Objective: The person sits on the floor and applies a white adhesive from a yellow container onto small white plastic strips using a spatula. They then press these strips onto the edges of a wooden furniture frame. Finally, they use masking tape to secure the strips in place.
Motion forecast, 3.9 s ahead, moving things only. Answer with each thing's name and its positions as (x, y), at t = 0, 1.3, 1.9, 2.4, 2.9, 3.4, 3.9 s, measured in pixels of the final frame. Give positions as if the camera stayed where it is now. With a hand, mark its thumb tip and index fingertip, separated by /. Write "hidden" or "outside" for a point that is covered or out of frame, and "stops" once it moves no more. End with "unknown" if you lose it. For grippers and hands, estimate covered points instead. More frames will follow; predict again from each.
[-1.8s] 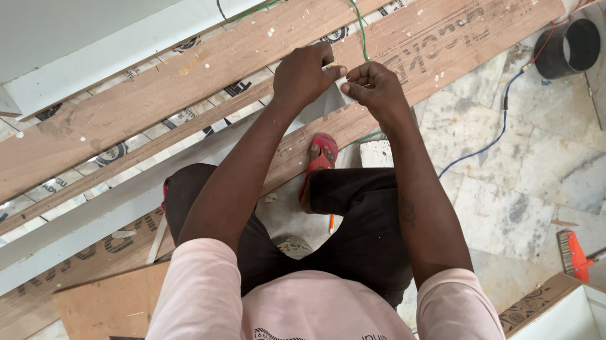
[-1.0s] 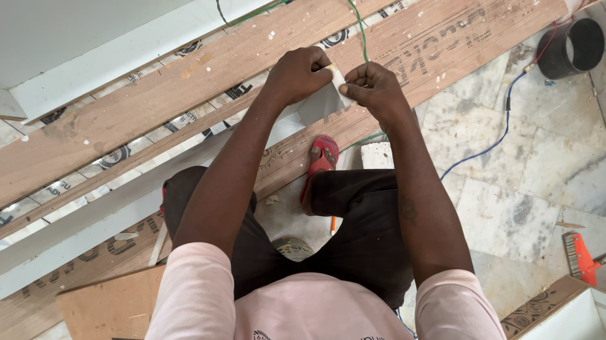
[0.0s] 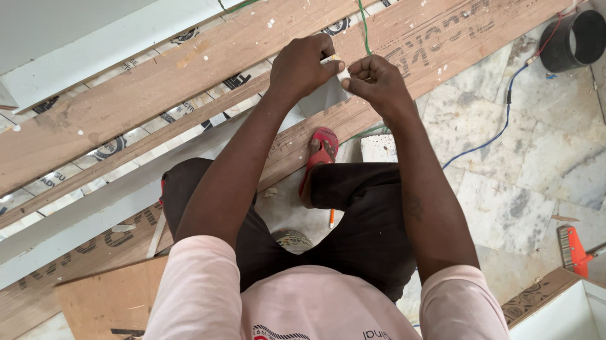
right hand: (345, 83)/(351, 71) (347, 80)/(355, 74) (346, 76)/(354, 71) (352, 98)/(363, 79) (352, 81)/(358, 78) (352, 79)/(356, 80) (348, 81)/(355, 84)

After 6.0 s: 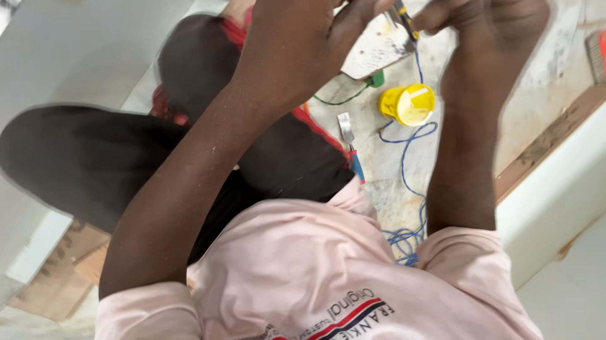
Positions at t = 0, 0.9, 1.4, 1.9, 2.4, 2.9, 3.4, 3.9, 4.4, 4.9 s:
roll of cream masking tape: hidden (318, 157) (428, 4) outside outside outside outside outside outside outside
right hand: outside/(439, 15) (306, 168)/(305, 167) (450, 31)/(462, 22) outside outside outside outside outside outside outside

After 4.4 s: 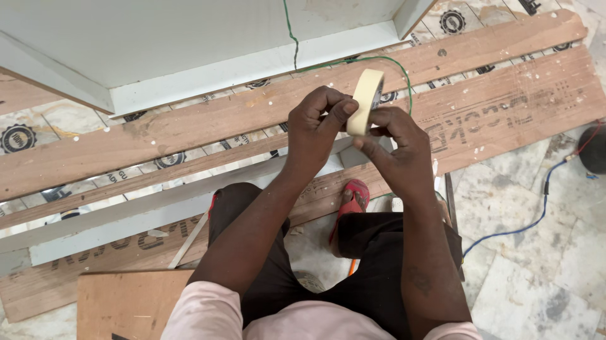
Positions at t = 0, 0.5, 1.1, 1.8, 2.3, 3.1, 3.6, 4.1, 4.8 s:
roll of cream masking tape: (365, 102) (367, 100) (375, 96) (373, 97) (363, 97) (346, 99) (338, 91) (333, 95) (338, 99)
left hand: (353, 104)/(351, 105) (343, 114)/(341, 106) (368, 126)/(361, 112) (363, 123)/(356, 114) (362, 123)/(357, 114) (367, 135)/(354, 116) (364, 124)/(348, 107) (363, 126)/(348, 102) (358, 134)/(351, 108)
right hand: (356, 137)/(367, 120) (359, 138)/(370, 122) (360, 140)/(374, 125) (359, 137)/(371, 123) (369, 128)/(376, 117) (387, 118)/(396, 115) (378, 122)/(375, 121) (368, 125)/(387, 126) (364, 125)/(389, 121)

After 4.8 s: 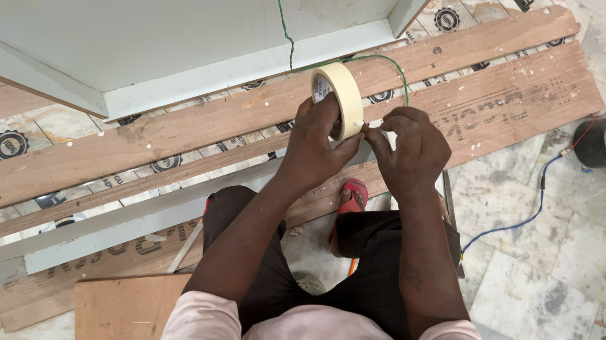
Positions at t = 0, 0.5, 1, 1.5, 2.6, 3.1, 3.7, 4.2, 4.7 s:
roll of cream masking tape: (337, 100) (340, 94) (293, 76) (339, 101) (344, 111) (350, 117) (338, 102) (352, 107) (356, 99)
left hand: (358, 136)/(350, 110) (361, 128)/(349, 112) (333, 99)/(326, 92) (358, 136)/(353, 122) (356, 145)/(353, 127) (356, 145)/(351, 124) (364, 138)/(352, 117) (361, 141)/(359, 120) (373, 135)/(356, 118)
right hand: (364, 127)/(390, 124) (355, 127)/(398, 100) (356, 128)/(405, 98) (357, 129)/(402, 99) (354, 139)/(392, 100) (351, 146)/(392, 99) (369, 122)/(378, 109) (381, 115)/(388, 113) (399, 121)/(402, 120)

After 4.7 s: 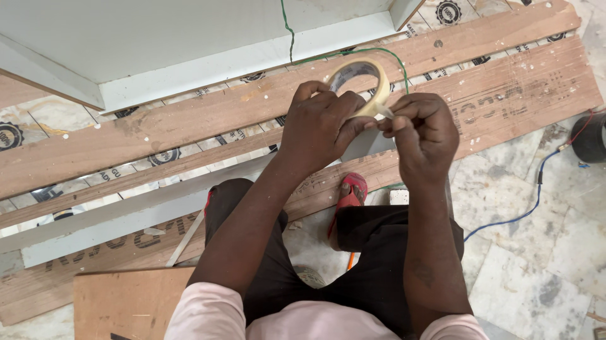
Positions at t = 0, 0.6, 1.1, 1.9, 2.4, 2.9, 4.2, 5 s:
roll of cream masking tape: (357, 89) (387, 124) (372, 128) (359, 101) (359, 114) (356, 106) (211, 105) (164, 158)
short piece of masking tape: hidden hidden (401, 120) (388, 117) (390, 117) (385, 115) (398, 108) (398, 104)
left hand: (374, 126)/(356, 108) (398, 139)/(401, 103) (385, 141)/(387, 111) (367, 117)/(379, 83) (368, 118)/(373, 105) (360, 108)/(377, 84) (242, 125)/(229, 87) (198, 181)/(177, 155)
right hand: (401, 111)/(404, 111) (410, 110)/(426, 105) (410, 119)/(420, 97) (407, 115)/(418, 117) (411, 111)/(420, 112) (413, 113)/(423, 116) (416, 99)/(428, 104) (411, 95)/(421, 100)

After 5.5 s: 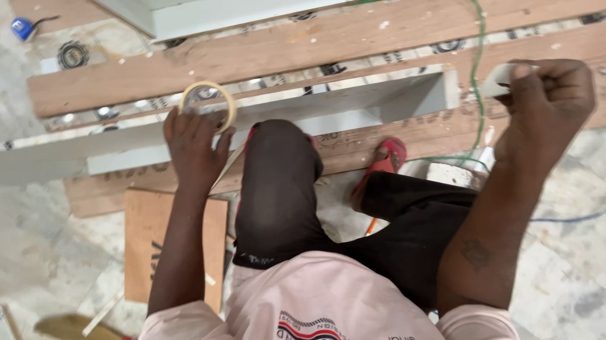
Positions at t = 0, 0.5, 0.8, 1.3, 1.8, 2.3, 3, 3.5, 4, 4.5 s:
roll of cream masking tape: (207, 108) (210, 110) (206, 114) (214, 116) (211, 117) (211, 110) (209, 100) (209, 106) (220, 112) (220, 112)
short piece of masking tape: (498, 79) (475, 83) (481, 81) (476, 88) (477, 88) (467, 91) (470, 91) (468, 89) (465, 78) (437, 93)
left hand: (231, 129)/(222, 115) (244, 115)/(219, 90) (229, 124)/(214, 101) (241, 121)/(217, 96) (238, 127)/(214, 97) (234, 122)/(220, 86) (228, 130)/(219, 108) (230, 137)/(219, 114) (336, 124)/(321, 97) (433, 97)/(424, 86)
right hand: (520, 64)/(533, 76) (495, 70)/(508, 75) (498, 68)/(510, 73) (488, 78)/(500, 80) (485, 77)/(499, 80) (478, 80)/(491, 84) (483, 82)/(498, 84) (480, 82)/(493, 85) (474, 83)/(485, 79) (452, 92)/(457, 92)

